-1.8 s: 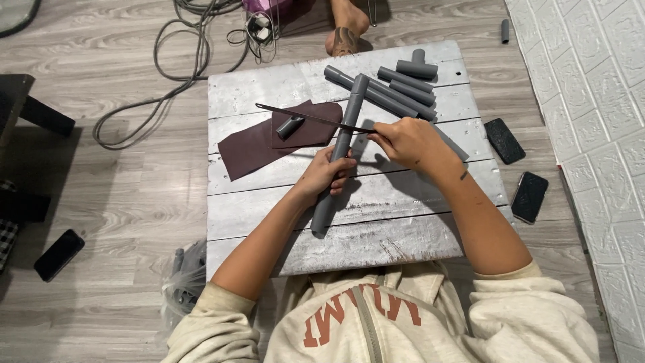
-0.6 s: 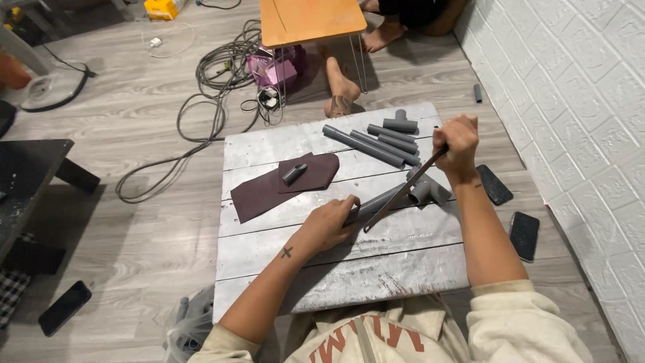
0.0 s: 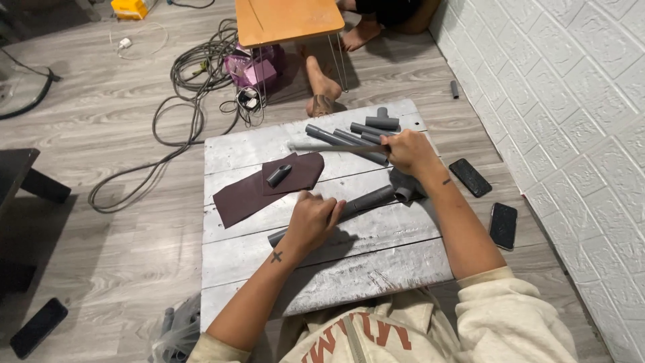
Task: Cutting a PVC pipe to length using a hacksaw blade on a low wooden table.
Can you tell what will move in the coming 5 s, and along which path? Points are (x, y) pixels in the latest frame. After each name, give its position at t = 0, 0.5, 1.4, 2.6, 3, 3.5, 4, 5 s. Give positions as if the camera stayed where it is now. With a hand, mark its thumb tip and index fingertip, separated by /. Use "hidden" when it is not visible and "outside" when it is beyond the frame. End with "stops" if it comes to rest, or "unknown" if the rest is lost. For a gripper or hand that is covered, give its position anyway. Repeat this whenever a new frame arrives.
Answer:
long gray PVC pipe: (334, 215) (334, 215) (334, 215) (330, 223) (321, 238) (315, 252) (313, 255) (332, 248)
hacksaw blade with black handle: (348, 148) (343, 167) (343, 167) (343, 167) (346, 167) (336, 161) (426, 175) (368, 253)
left hand: (344, 205)/(331, 217) (324, 201)/(341, 183) (267, 255)/(252, 223) (339, 243)/(339, 222) (319, 250)/(332, 224) (332, 251)/(329, 234) (331, 250)/(327, 241) (350, 246)/(343, 235)
right hand: (385, 146)/(395, 150) (365, 179)/(365, 140) (466, 249)/(477, 211) (409, 186)/(409, 176) (392, 159)/(387, 164) (376, 152)/(376, 157) (447, 214)/(435, 192) (392, 296)/(392, 295)

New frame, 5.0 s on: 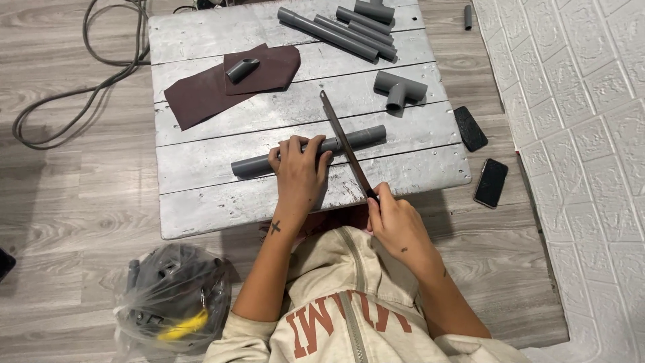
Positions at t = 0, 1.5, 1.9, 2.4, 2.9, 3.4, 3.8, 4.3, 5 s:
hacksaw blade with black handle: (350, 153) (346, 153) (346, 152) (349, 152) (343, 159) (354, 187) (337, 132) (354, 185) (344, 166)
right hand: (370, 202)/(369, 203) (366, 199)/(370, 196) (369, 197)/(366, 200) (365, 201)/(373, 195) (355, 208)/(359, 207) (367, 237)/(373, 246) (348, 177)/(353, 179) (364, 240)/(373, 241) (359, 221)/(365, 231)

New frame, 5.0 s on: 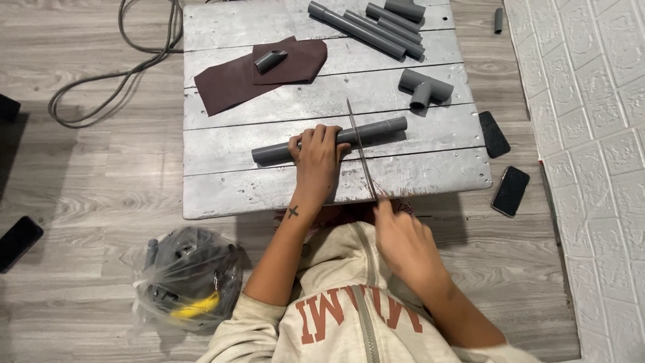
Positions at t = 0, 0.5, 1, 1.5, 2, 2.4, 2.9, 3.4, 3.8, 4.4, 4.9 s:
hacksaw blade with black handle: (365, 161) (358, 133) (357, 134) (364, 158) (366, 169) (351, 108) (360, 140) (371, 181) (350, 109) (353, 132) (362, 166)
right hand: (375, 217)/(380, 227) (370, 187)/(372, 183) (370, 192)/(371, 184) (376, 213)/(376, 217) (372, 227)/(378, 223) (366, 167)/(367, 157) (370, 189)/(371, 189) (388, 247)/(387, 238) (362, 159)/(365, 160) (371, 178)/(372, 184) (371, 223)/(378, 222)

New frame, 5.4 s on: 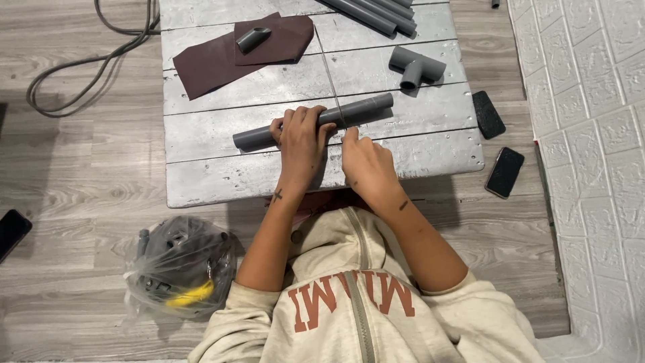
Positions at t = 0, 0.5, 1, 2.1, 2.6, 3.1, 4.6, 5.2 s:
long gray PVC pipe: (313, 121) (314, 120) (314, 121) (313, 120) (318, 122) (298, 102) (328, 63) (253, 45)
hacksaw blade with black handle: (335, 91) (354, 147) (339, 107) (332, 90) (341, 94) (334, 73) (369, 69) (311, 84)
left hand: (336, 125)/(323, 111) (336, 125)/(324, 111) (336, 126)/(324, 111) (335, 124)/(322, 110) (340, 128)/(329, 112) (310, 104)/(311, 96) (324, 58)/(330, 70) (251, 40)/(254, 47)
right hand: (348, 141)/(354, 144) (364, 194)/(371, 200) (351, 157)/(360, 168) (350, 135)/(354, 141) (347, 140)/(358, 143) (340, 123)/(349, 133) (380, 135)/(379, 147) (348, 157)/(341, 155)

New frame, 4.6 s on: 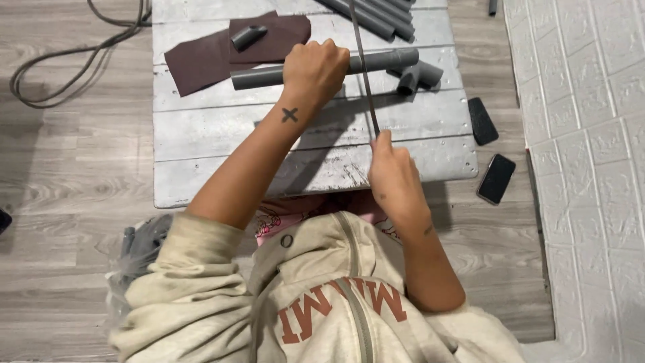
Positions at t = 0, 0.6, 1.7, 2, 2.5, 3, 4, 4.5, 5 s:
long gray PVC pipe: (324, 69) (249, 48) (298, 129) (303, 133) (312, 144) (314, 148) (261, 130) (301, 139) (306, 134)
hacksaw blade with black handle: (366, 77) (307, 90) (351, 135) (345, 132) (317, 123) (313, 129) (414, 83) (394, 96) (359, 128)
left hand: (321, 64)/(327, 76) (247, 43)/(250, 50) (318, 132)/(312, 141) (324, 144)/(312, 146) (332, 150)/(318, 164) (333, 159)/(320, 171) (287, 136)/(272, 152) (313, 145)/(307, 129) (317, 138)/(318, 118)
right hand: (376, 143)/(375, 155) (343, 164)/(337, 162) (412, 170)/(400, 162) (405, 164)/(395, 155) (373, 160)/(363, 148) (371, 166)/(361, 153) (439, 151)/(422, 146) (409, 168)/(397, 173) (391, 173)/(385, 181)

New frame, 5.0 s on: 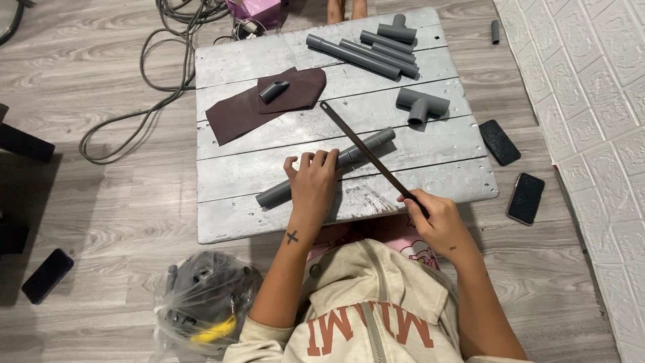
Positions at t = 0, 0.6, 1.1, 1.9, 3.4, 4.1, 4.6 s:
hacksaw blade with black handle: (373, 158) (364, 168) (366, 165) (376, 152) (363, 185) (365, 198) (347, 159)
right hand: (407, 198)/(402, 205) (401, 200)/(396, 203) (399, 199)/(397, 204) (406, 203)/(403, 210) (383, 229)/(386, 222) (380, 239)/(388, 254) (358, 202)/(366, 198)

